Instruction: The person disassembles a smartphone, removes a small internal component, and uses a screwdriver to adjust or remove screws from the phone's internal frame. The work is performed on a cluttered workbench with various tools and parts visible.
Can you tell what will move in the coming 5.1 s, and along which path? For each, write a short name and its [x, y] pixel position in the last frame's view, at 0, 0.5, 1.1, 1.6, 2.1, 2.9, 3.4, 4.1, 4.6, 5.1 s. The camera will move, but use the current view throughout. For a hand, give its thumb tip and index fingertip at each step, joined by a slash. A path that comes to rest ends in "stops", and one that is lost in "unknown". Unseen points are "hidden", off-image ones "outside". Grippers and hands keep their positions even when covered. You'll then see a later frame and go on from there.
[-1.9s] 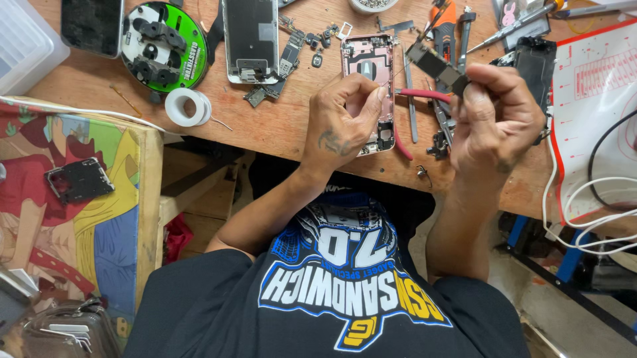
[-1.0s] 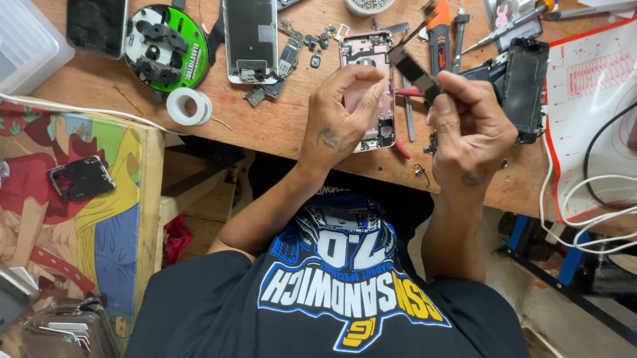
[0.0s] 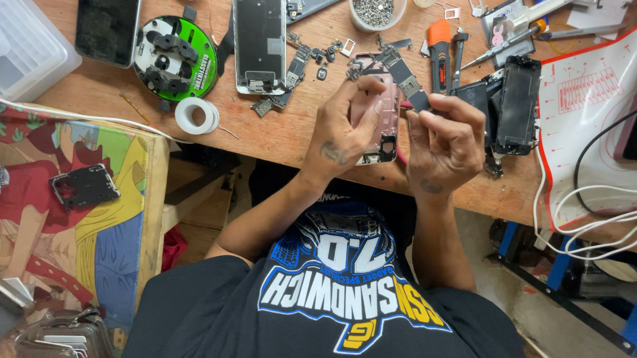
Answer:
phone logic board: [403, 77] [376, 104] [357, 85] [359, 84] [358, 102] [388, 108] [386, 106] [381, 105] [355, 67] [286, 63]
pink phone housing: [378, 107] [393, 104] [386, 80] [386, 79] [387, 82] [387, 116] [382, 117] [380, 116] [382, 86] [388, 104]
left hand: [378, 105]/[381, 90] [395, 124]/[390, 96] [380, 127]/[383, 101] [382, 126]/[383, 104] [390, 121]/[390, 102] [373, 110]/[393, 100] [369, 98]/[390, 102] [364, 94]/[385, 103] [369, 118]/[373, 111] [389, 119]/[391, 91]
right hand: [408, 113]/[425, 115] [368, 148]/[388, 153] [395, 102]/[398, 94] [397, 109]/[397, 97] [398, 120]/[396, 110] [419, 129]/[418, 124] [417, 129]/[417, 128] [403, 141]/[409, 127] [370, 97]/[383, 86] [292, 100]/[283, 90]

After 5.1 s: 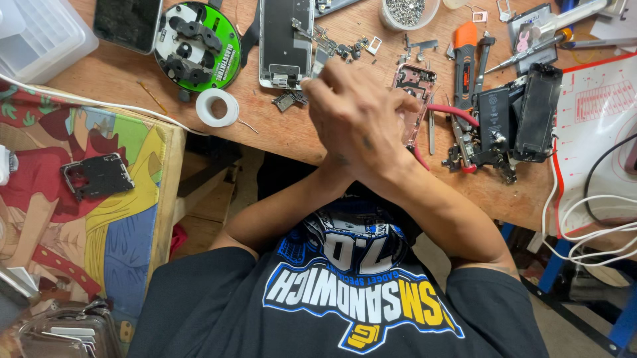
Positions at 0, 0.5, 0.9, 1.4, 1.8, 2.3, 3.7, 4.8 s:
phone logic board: [320, 58] [323, 73] stops
pink phone housing: [410, 104] [410, 100] [397, 104] [406, 68] [387, 67] [341, 49] [380, 90] [382, 92]
red-handled cutting pliers: [434, 114] [434, 114] [434, 114] [434, 114] [434, 114] [425, 117] [469, 113] [467, 113]
silver screwdriver with red cap: [459, 137] [459, 137] [459, 137] [459, 137] [459, 137] [459, 137] [459, 137] [483, 122]
left hand: [410, 120]/[414, 92] [394, 100]/[398, 43] [392, 99]/[382, 34] [400, 63]/[394, 19] [380, 68]/[380, 55] [334, 48]/[336, 42] [370, 97]/[341, 40] [374, 100]/[339, 37]
right hand: [318, 96]/[311, 86] [320, 112]/[315, 94] [453, 98]/[449, 92] [414, 117]/[421, 102] [414, 113]/[427, 90] [396, 131]/[416, 101] [499, 93]/[504, 82] [503, 142]/[504, 120]

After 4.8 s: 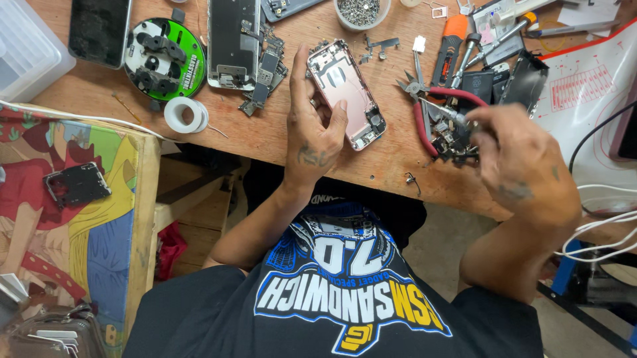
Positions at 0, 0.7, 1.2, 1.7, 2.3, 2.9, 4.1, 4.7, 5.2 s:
pink phone housing: [346, 94] [356, 95] [363, 101] [356, 114] [367, 116] [357, 133] [358, 127] [341, 114] [337, 93]
red-handled cutting pliers: [434, 107] [431, 95] [482, 36] [490, 21] stops
silver screwdriver with red cap: [450, 115] [446, 84] [505, 18] [441, 63] [440, 69] [431, 74] [448, 49] [388, 115] [393, 96]
left hand: [341, 102]/[299, 46] [350, 102]/[314, 42] [349, 100]/[330, 54] [338, 96]/[331, 51] [351, 84]/[342, 73] [341, 82]/[348, 81] [349, 104]/[365, 82] [308, 79]/[319, 74] [368, 140]/[357, 112]
right hand: [471, 133]/[470, 111] [469, 82]/[455, 72] [532, 35]/[518, 20] [451, 68]/[449, 54] [434, 77]/[448, 65] [416, 77]/[467, 34] [431, 58]/[448, 29] [374, 124]/[380, 109] [380, 98]/[389, 90]

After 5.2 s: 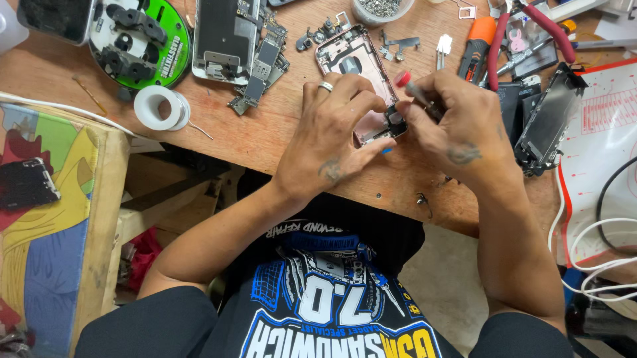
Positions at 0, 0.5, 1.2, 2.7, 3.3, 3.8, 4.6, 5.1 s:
silver screwdriver with red cap: [422, 97] [460, 87] [448, 83] [439, 92] [433, 90] [432, 96] [432, 87] [422, 87]
left hand: [391, 146]/[382, 111] [391, 153]/[377, 122] [391, 146]/[392, 102] [390, 147]/[389, 104] [387, 148]/[388, 105] [387, 142]/[384, 92] [364, 123]/[375, 96] [389, 116]/[393, 102]
right hand: [407, 98]/[417, 90] [437, 88]/[491, 60] [435, 84]/[480, 42] [415, 100]/[451, 70] [407, 105]/[442, 53] [417, 98]/[441, 59] [424, 91]/[446, 41] [417, 92]/[435, 47]

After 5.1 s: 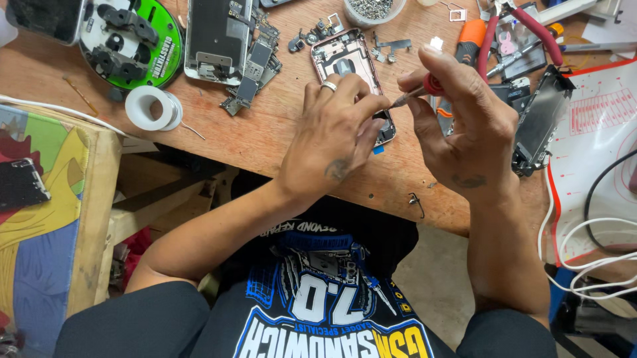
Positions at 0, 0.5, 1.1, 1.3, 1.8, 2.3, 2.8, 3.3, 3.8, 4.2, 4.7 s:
silver screwdriver with red cap: [414, 93] [414, 96] [418, 95] [420, 92] [420, 90] [426, 64] [426, 73] [430, 83] [417, 73] [411, 60] [428, 63]
left hand: [382, 121]/[386, 107] [382, 123]/[377, 117] stops
right hand: [409, 99]/[426, 55] [403, 107]/[429, 63] [408, 99]/[438, 55] [409, 97]/[443, 54] [409, 94]/[445, 45] [418, 60]/outside [409, 75]/[457, 27] [414, 88]/[459, 48] [403, 74]/[443, 27] [396, 76]/[439, 4] [414, 72]/[469, 12]

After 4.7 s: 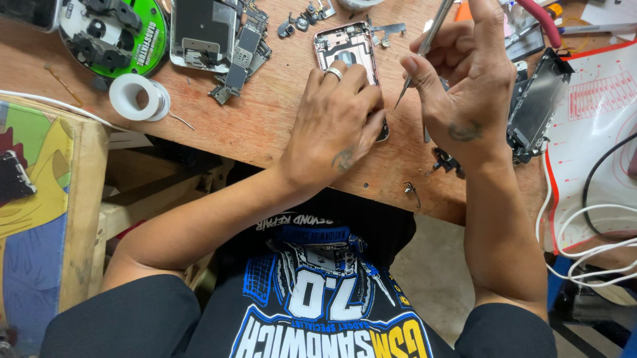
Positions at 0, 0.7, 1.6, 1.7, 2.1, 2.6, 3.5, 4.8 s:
silver screwdriver with red cap: [424, 48] [454, 69] [421, 151] [421, 153] [418, 156] [466, 132] [428, 101] [430, 94]
left hand: [383, 113]/[372, 108] [381, 107]/[379, 101] [387, 108]/[384, 102] [388, 108]/[384, 103] [386, 111]/[381, 105] [382, 114]/[380, 107] [383, 115]/[376, 110] [382, 113]/[375, 108]
right hand: [410, 58]/outside [434, 88]/[507, 36] [404, 148]/[430, 152] [406, 152]/[428, 152] [406, 159]/[412, 157] [441, 133]/[517, 114] [411, 113]/[466, 78] [419, 96]/[469, 60]

